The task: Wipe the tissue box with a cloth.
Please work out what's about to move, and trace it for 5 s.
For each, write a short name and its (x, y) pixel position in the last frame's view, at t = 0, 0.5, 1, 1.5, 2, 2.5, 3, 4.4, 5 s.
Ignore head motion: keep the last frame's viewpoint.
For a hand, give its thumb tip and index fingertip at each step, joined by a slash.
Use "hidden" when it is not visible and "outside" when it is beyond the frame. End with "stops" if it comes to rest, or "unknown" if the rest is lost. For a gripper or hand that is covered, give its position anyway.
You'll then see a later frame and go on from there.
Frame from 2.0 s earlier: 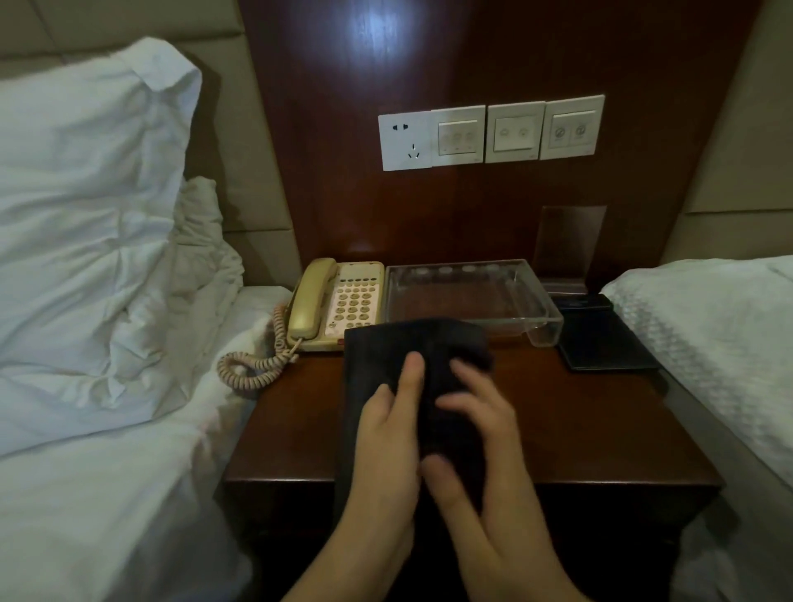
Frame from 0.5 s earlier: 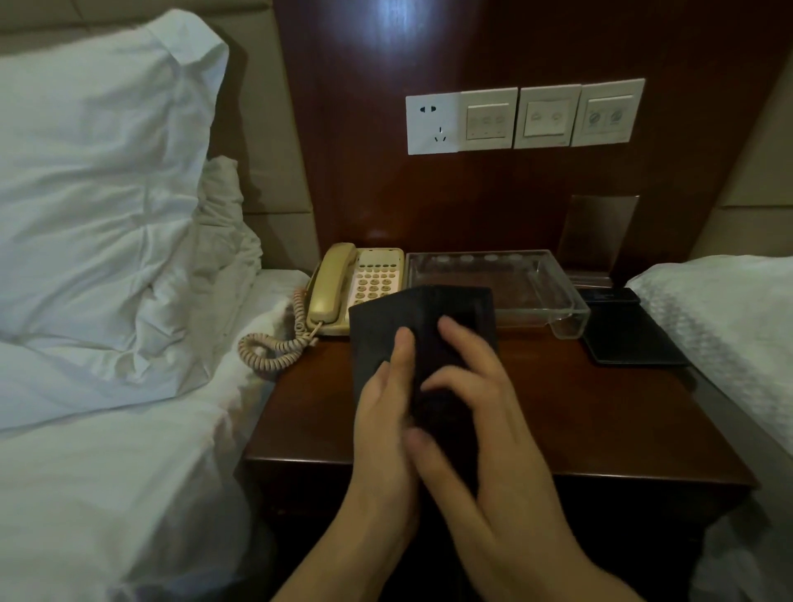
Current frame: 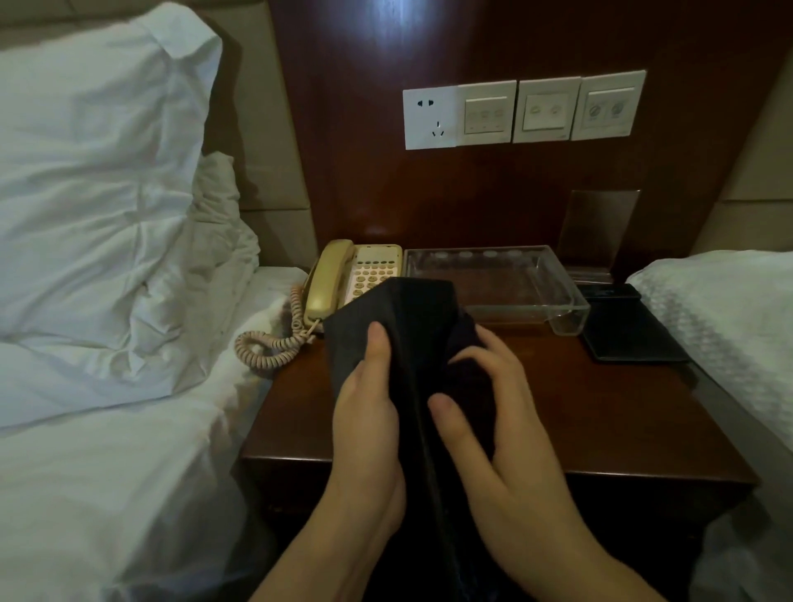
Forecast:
black leather tissue box: (415, 416) (443, 443) (459, 406) (419, 370) (392, 362) (371, 381) (366, 374) (381, 367) (393, 365)
dark cloth: (468, 379) (503, 372) (531, 364) (474, 418) (475, 430) (443, 447) (433, 442) (463, 385) (539, 349)
left hand: (385, 323)/(434, 332) (462, 350)/(468, 374) (489, 390)/(495, 346) (411, 347)/(441, 343) (384, 329)/(358, 295) (356, 340)/(329, 310) (347, 338)/(323, 309) (366, 344)/(406, 357) (437, 337)/(430, 379)
right hand: (433, 404)/(435, 348) (480, 372)/(478, 339) (516, 344)/(510, 331) (440, 446)/(433, 386) (422, 432)/(456, 422) (404, 479)/(416, 400) (410, 484)/(398, 397) (451, 382)/(437, 348) (538, 352)/(528, 316)

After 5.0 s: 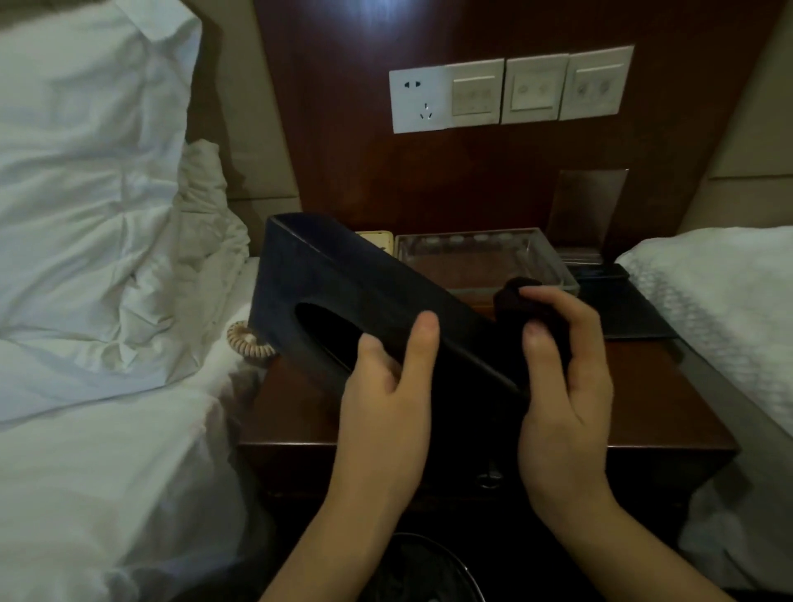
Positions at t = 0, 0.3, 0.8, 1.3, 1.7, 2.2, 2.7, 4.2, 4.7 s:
black leather tissue box: (387, 341) (396, 384) (367, 362) (382, 359) (411, 387) (410, 385) (407, 384) (413, 383) (434, 438)
dark cloth: (530, 320) (542, 280) (508, 355) (511, 311) (568, 311) (561, 319) (557, 338) (575, 317) (546, 373)
left hand: (430, 311)/(424, 355) (516, 356)/(469, 393) (450, 320)/(420, 380) (455, 318)/(426, 401) (517, 365)/(470, 429) (517, 355)/(476, 425) (492, 343)/(469, 417) (501, 334)/(482, 380) (472, 349)/(492, 386)
right hand: (529, 324)/(519, 288) (544, 275)/(535, 240) (479, 374)/(499, 337) (477, 324)/(494, 290) (546, 316)/(559, 294) (524, 319)/(557, 294) (506, 344)/(560, 321) (542, 291)/(572, 275) (506, 373)/(545, 362)

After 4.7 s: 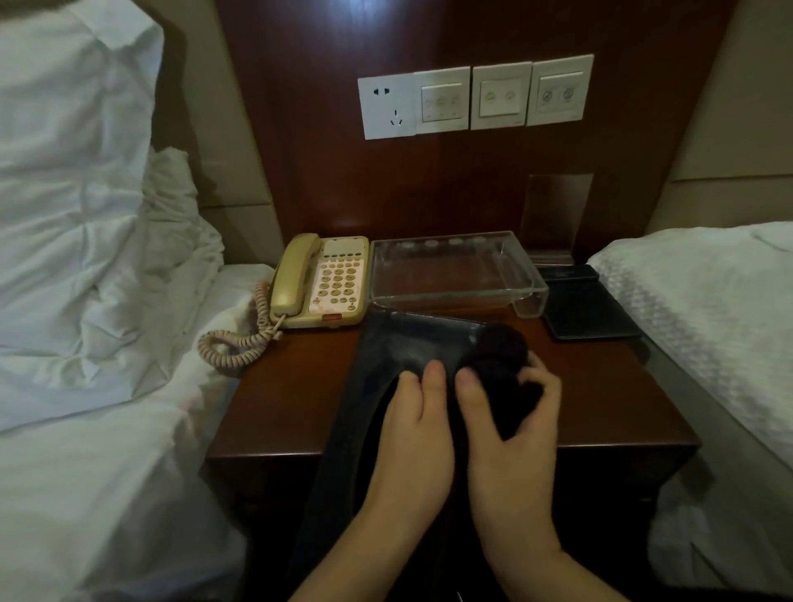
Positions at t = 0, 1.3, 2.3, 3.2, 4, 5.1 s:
black leather tissue box: (396, 447) (405, 428) (437, 417) (416, 410) (420, 419) (419, 423)
dark cloth: (501, 379) (490, 374) (509, 338) (473, 305) (459, 331) (433, 322)
left hand: (433, 357)/(453, 393) (427, 338)/(433, 345) (365, 316)/(404, 329) (368, 325)/(374, 309) (383, 326)/(380, 311) (393, 357)/(409, 364)
right hand: (462, 380)/(501, 368) (468, 362)/(469, 353) (484, 327)/(492, 320) (460, 302)/(459, 274) (443, 337)/(438, 311) (418, 320)/(411, 295)

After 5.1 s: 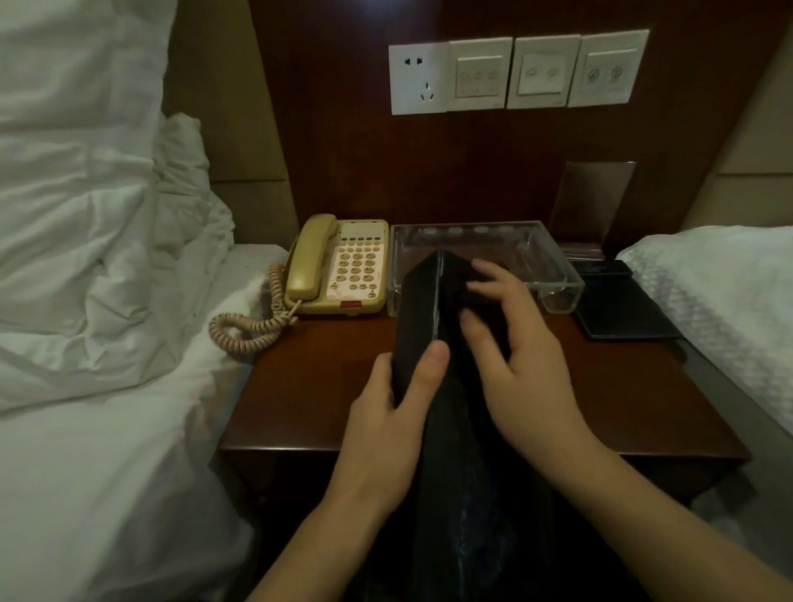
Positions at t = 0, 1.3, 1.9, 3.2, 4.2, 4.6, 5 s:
black leather tissue box: (465, 428) (466, 413) (453, 394) (454, 398) (436, 403) (477, 426) (428, 384)
dark cloth: (481, 317) (493, 331) (457, 454) (516, 504) (500, 461) (534, 310) (522, 425)
left hand: (441, 354)/(449, 361) (455, 371)/(425, 352) (422, 356)/(426, 347) (441, 361)/(417, 348) (424, 373)/(393, 362) (450, 420)/(443, 373) (417, 382)/(418, 354)
right hand: (464, 313)/(456, 285) (479, 327)/(470, 298) (439, 480)/(415, 441) (491, 493)/(494, 460) (475, 461)/(490, 444) (516, 287)/(529, 269) (477, 422)/(502, 422)

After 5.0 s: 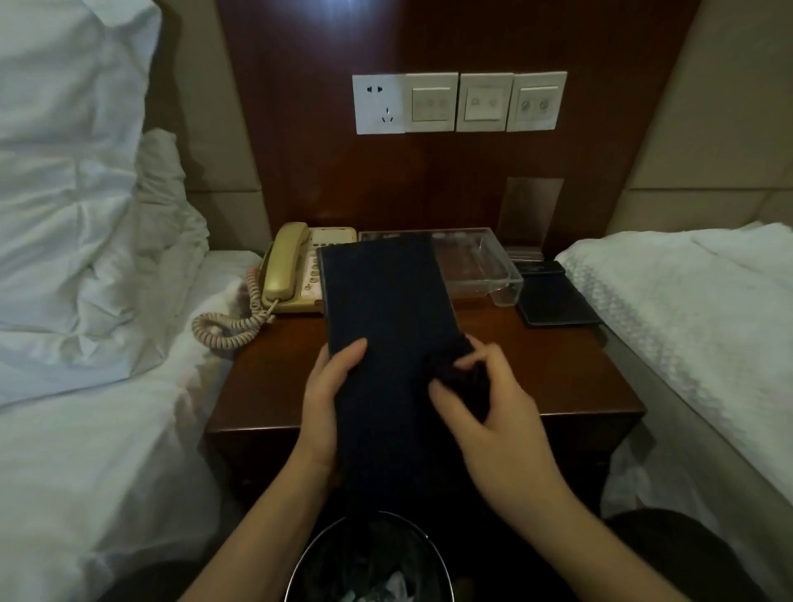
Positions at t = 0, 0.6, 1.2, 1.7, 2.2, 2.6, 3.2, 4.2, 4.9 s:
black leather tissue box: (390, 360) (392, 362) (418, 331) (453, 376) (455, 359) (444, 314) (465, 231) (442, 220) (433, 237)
dark cloth: (458, 379) (463, 392) (496, 335) (526, 380) (532, 340) (555, 282) (554, 262) (524, 266) (383, 198)
left hand: (381, 356)/(383, 338) (380, 328)/(369, 327) (405, 249)/(422, 275) (437, 334)/(414, 297) (415, 297)/(424, 318) (440, 239)/(452, 255) (423, 199)/(372, 219) (394, 215)/(356, 224) (370, 209)/(362, 204)
right hand: (427, 381)/(443, 376) (444, 391)/(455, 382) (463, 327)/(467, 303) (480, 374)/(493, 365) (499, 337)/(487, 333) (507, 231)/(508, 244) (529, 214)/(540, 253) (478, 237)/(495, 263) (371, 199)/(363, 186)

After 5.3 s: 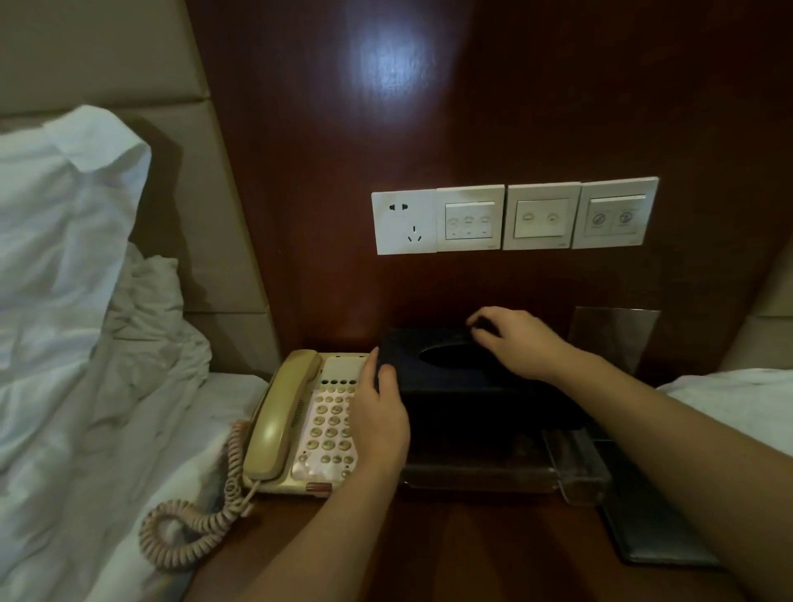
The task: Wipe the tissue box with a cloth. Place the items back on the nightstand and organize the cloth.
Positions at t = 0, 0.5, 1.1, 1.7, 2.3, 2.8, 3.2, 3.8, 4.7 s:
dark cloth: (487, 329) (525, 348) (464, 305) (577, 374) (582, 403) outside outside outside outside
left hand: (382, 361)/(375, 343) (390, 361)/(389, 347) (391, 361)/(386, 340) (422, 367)/(395, 346) (461, 379)/(420, 346) outside outside outside outside
right hand: (472, 328)/(466, 322) (494, 344)/(500, 329) (447, 293)/(455, 291) (556, 358)/(566, 345) (560, 376)/(566, 366) outside/(559, 584) outside outside outside

